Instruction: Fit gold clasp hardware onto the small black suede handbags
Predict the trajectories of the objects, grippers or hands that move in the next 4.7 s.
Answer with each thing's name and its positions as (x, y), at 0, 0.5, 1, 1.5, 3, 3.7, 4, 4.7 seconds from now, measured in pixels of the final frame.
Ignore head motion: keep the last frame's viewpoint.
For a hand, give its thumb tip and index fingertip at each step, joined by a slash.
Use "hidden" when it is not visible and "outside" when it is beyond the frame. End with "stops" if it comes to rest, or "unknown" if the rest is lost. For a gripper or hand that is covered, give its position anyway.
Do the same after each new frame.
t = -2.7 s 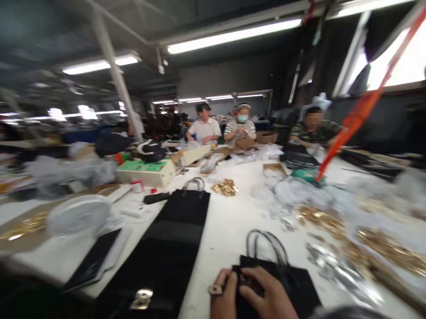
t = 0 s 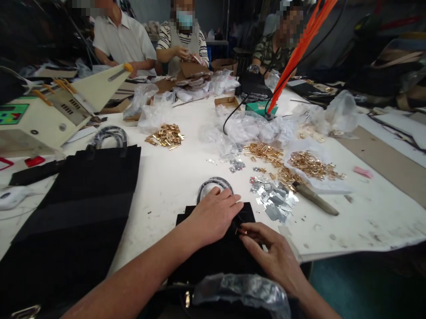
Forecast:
small black suede handbag: (216, 251) (213, 258) (221, 238) (222, 262) (217, 258) (212, 238) (209, 257) outside
small black suede handbag: hidden hidden hidden hidden hidden (205, 217) (205, 217) (224, 241)
left hand: (236, 213)/(243, 207) (251, 218)/(252, 216) (231, 214)/(229, 202) (233, 234)/(227, 210) (223, 234)/(220, 216) (175, 219)/(165, 206) (147, 230)/(174, 225) (195, 236)/(194, 216)
right hand: (243, 236)/(239, 229) (240, 242)/(238, 244) (247, 220)/(246, 223) (249, 227)/(247, 226) (253, 235)/(253, 235) (248, 159)/(252, 158) (249, 158)/(249, 160) (193, 257)/(194, 251)

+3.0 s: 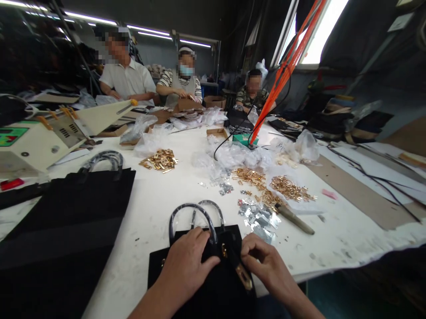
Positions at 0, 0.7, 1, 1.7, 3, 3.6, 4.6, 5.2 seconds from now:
small black suede handbag: (210, 284) (204, 264) (202, 282) outside outside hidden hidden hidden
small black suede handbag: hidden (200, 236) (200, 236) (216, 266) (198, 293) (195, 282) (213, 246) (215, 250)
left hand: (215, 258)/(213, 239) (169, 243)/(158, 231) (143, 254)/(168, 250) (186, 263)/(187, 241) (160, 266)/(167, 262) (160, 256)/(165, 250) (212, 282)/(217, 245) (214, 241)/(213, 242)
right hand: (243, 255)/(243, 255) (237, 183)/(240, 182) (238, 183)/(238, 184) (185, 285)/(186, 278) (173, 271)/(174, 263) (167, 265)/(175, 259) (234, 178)/(233, 179) (228, 258)/(225, 255)

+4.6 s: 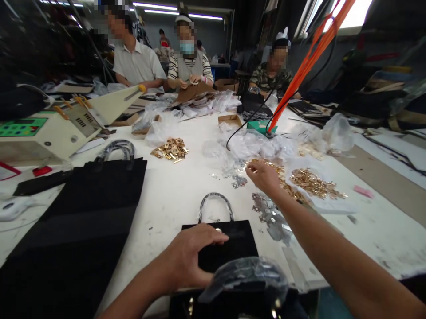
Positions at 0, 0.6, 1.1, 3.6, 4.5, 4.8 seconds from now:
small black suede handbag: (226, 248) (223, 244) (217, 240) (219, 293) (215, 310) (218, 309)
left hand: (226, 285)/(230, 244) (226, 237)/(225, 237) (246, 226)/(244, 210) (264, 265)/(251, 254) (249, 276)/(238, 261) (248, 278)/(238, 266)
right hand: (248, 170)/(247, 170) (241, 256)/(238, 252) (242, 237)/(236, 232) (286, 268)/(278, 261) (260, 270)/(252, 261) (253, 266)/(257, 271)

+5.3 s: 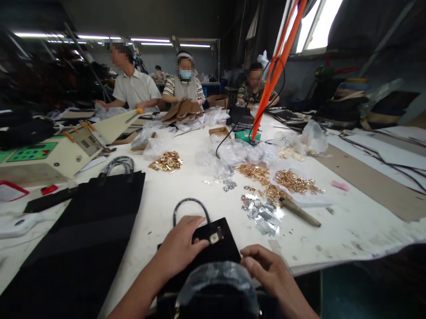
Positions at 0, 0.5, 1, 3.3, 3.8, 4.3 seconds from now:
small black suede handbag: (206, 253) (202, 235) hidden hidden hidden hidden
small black suede handbag: hidden hidden (207, 289) hidden (202, 248) (202, 248)

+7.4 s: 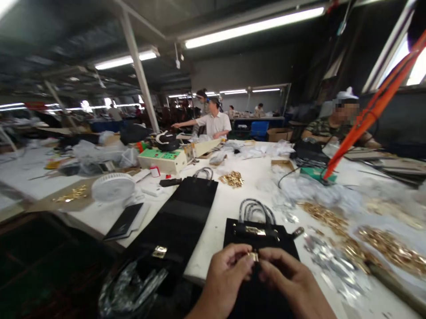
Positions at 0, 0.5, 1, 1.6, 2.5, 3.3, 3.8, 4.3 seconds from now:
small black suede handbag: (260, 261) (260, 261) (254, 259) (257, 270) (265, 279) (266, 284) (268, 286) (268, 287)
gold clasp piece: (254, 256) (257, 257) (260, 247) (254, 227) (261, 230) hidden hidden hidden
left hand: (250, 257)/(247, 250) (256, 255)/(256, 251) (235, 249)/(226, 229) (245, 224)/(236, 218) (234, 219)/(251, 227) (233, 219)/(254, 229) (234, 221)/(252, 228) (234, 222)/(251, 226)
right hand: (266, 262)/(259, 259) (258, 250)/(255, 263) (261, 252)/(260, 252) (259, 227)/(258, 227) (262, 231)/(255, 227) (260, 234)/(254, 231) (260, 235)/(254, 234) (258, 238)/(254, 235)

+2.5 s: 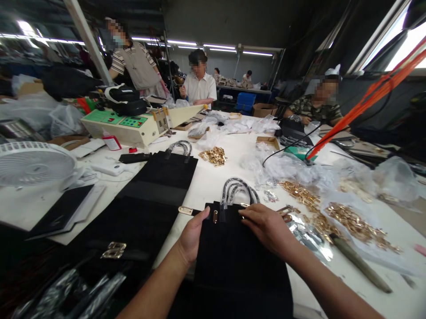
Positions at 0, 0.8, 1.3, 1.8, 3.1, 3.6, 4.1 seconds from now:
small black suede handbag: (241, 261) (237, 263) (237, 264) (237, 265) (254, 244) (253, 238) (253, 249)
right hand: (244, 219)/(236, 213) (241, 220)/(234, 217) (241, 222)/(234, 220) (238, 224)/(234, 220) (261, 241)/(258, 225) (317, 214)/(312, 212) (312, 210)/(308, 207)

